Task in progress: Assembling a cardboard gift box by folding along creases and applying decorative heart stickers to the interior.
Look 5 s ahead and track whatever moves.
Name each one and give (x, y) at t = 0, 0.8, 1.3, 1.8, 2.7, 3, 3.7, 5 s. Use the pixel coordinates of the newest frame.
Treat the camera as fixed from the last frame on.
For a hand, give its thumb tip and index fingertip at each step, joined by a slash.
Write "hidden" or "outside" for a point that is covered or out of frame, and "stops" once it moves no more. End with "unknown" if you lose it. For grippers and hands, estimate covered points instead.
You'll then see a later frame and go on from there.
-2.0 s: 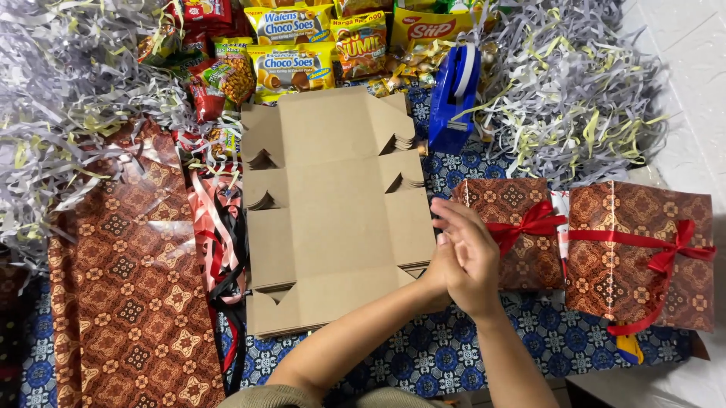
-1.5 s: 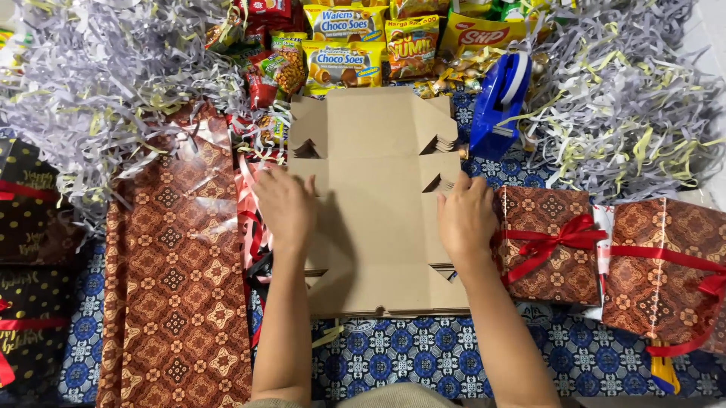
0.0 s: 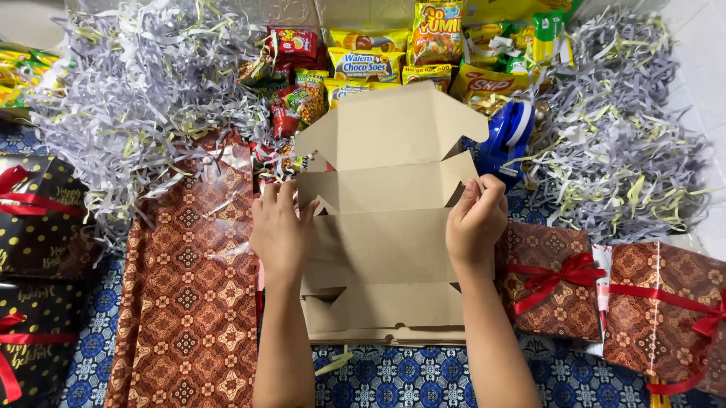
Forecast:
brown cardboard box blank with red outer side: (391, 207) (379, 151) (381, 143) stops
left hand: (315, 203)/(295, 189) (362, 178)/(340, 143) (420, 227)/(414, 197) (419, 227)/(414, 210) (414, 225)/(414, 216) (404, 217)/(400, 204) (399, 231)/(407, 220) (403, 230)/(409, 224)
right hand: (474, 181)/(476, 183) (458, 124)/(461, 126) (439, 151)/(451, 133) (431, 225)/(462, 202) (426, 234)/(443, 196) (416, 237)/(413, 221) (425, 231)/(423, 214) (421, 241)/(416, 227)

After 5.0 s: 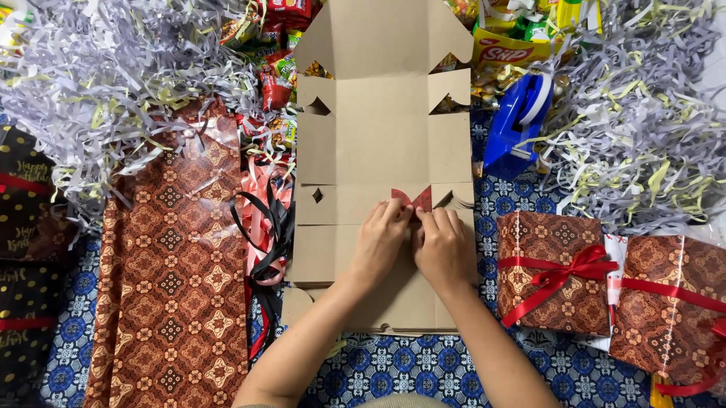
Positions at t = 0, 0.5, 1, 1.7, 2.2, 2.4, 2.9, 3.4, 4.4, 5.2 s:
left hand: (403, 215)/(409, 209) (353, 199)/(341, 183) (316, 221)/(291, 195) (352, 210)/(357, 206) (364, 225)/(369, 207) (369, 223)/(377, 204) (391, 219)/(398, 189) (390, 218)/(396, 186) (394, 218)/(405, 193) (398, 222)/(402, 205)
right hand: (422, 227)/(417, 212) (405, 217)/(412, 202) (410, 218)/(413, 201) (404, 221)/(415, 201) (402, 222)/(403, 206) (401, 222)/(403, 206) (402, 221)/(397, 205) (409, 234)/(393, 206) (417, 227)/(404, 205) (413, 220)/(414, 208)

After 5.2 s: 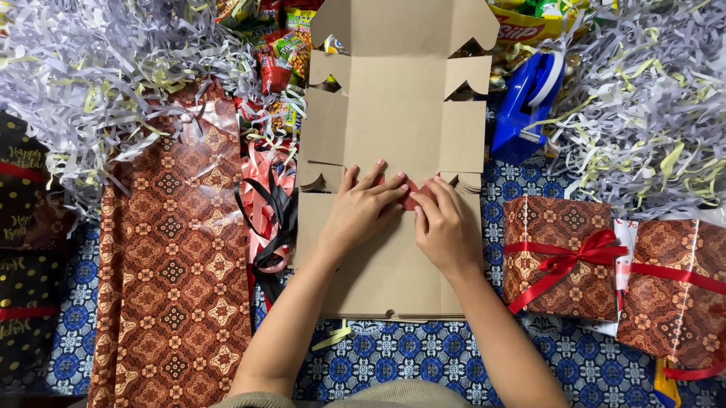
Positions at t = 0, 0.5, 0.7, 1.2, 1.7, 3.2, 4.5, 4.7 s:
brown cardboard box blank with red outer side: (396, 99) (395, 99) (394, 100) (395, 98) (391, 102) (394, 118) stops
left hand: (402, 208)/(406, 191) (400, 209)/(406, 190) (396, 207)/(402, 191) (358, 215)/(359, 198) (363, 217)/(366, 202) (361, 169)/(346, 155) (399, 175)/(390, 143) (396, 178)/(371, 149)
right hand: (418, 206)/(419, 194) (417, 208)/(414, 192) (410, 209)/(410, 196) (404, 213)/(410, 192) (403, 215)/(405, 198) (433, 164)/(441, 157) (412, 171)/(408, 163) (411, 174)/(402, 161)

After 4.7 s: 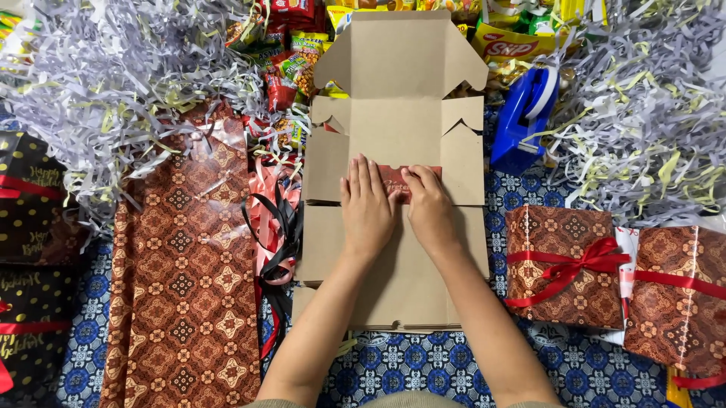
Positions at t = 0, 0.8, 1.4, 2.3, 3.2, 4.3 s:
left hand: (399, 190)/(374, 163) (407, 192)/(387, 169) (389, 196)/(394, 170) (416, 200)/(408, 183) (438, 225)/(429, 223) (434, 224)/(424, 183)
right hand: (414, 186)/(404, 173) (414, 195)/(408, 184) (407, 196)/(396, 181) (464, 184)/(479, 150) (448, 170)/(448, 143) (431, 180)/(427, 163)

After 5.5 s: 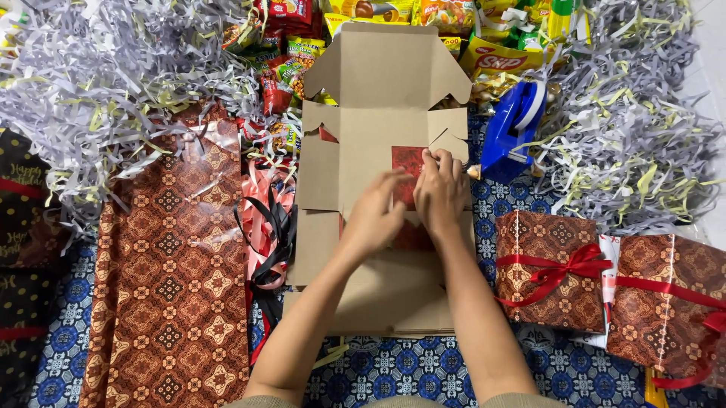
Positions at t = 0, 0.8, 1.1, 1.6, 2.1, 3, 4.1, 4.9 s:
brown cardboard box blank with red outer side: (383, 144) (384, 143) (384, 144) (385, 144) (384, 143) (385, 143) (385, 142) (416, 110)
left hand: (399, 206)/(406, 175) (351, 169)/(351, 158) (354, 184)/(357, 164) (357, 186)/(350, 159) (355, 188)/(350, 162) (358, 188)/(344, 153) (357, 181)/(356, 159) (407, 201)/(375, 155)
right hand: (428, 168)/(426, 155) (427, 168)/(426, 153) (427, 168)/(427, 153) (429, 168)/(427, 152) (424, 168)/(417, 163) (418, 171)/(411, 162) (404, 174)/(428, 141) (418, 152)/(448, 139)

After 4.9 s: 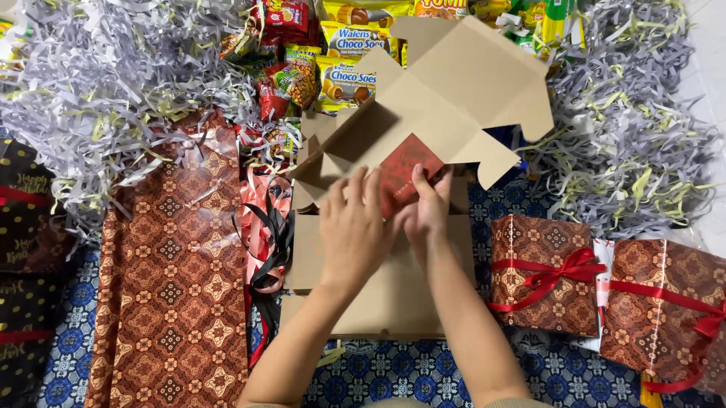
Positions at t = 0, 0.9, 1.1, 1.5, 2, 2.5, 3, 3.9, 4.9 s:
brown cardboard box blank with red outer side: (408, 119) (419, 136) (423, 146) (415, 153) (383, 145) (373, 153) (369, 161) stops
left hand: (401, 208)/(369, 163) (390, 207)/(407, 205) (392, 221)/(401, 232) (397, 205)/(396, 221) (361, 187)/(358, 201) (320, 192)/(320, 202) (344, 221)/(331, 199) (377, 202)/(377, 204) (381, 208)/(379, 209)
right hand: (412, 159)/(442, 145) (440, 179)/(448, 156) (428, 179)/(431, 157) (396, 167)/(394, 150) (378, 196)/(378, 184) (419, 245)/(405, 196) (395, 219)/(390, 203) (392, 200)/(394, 194) (390, 203)/(394, 209)

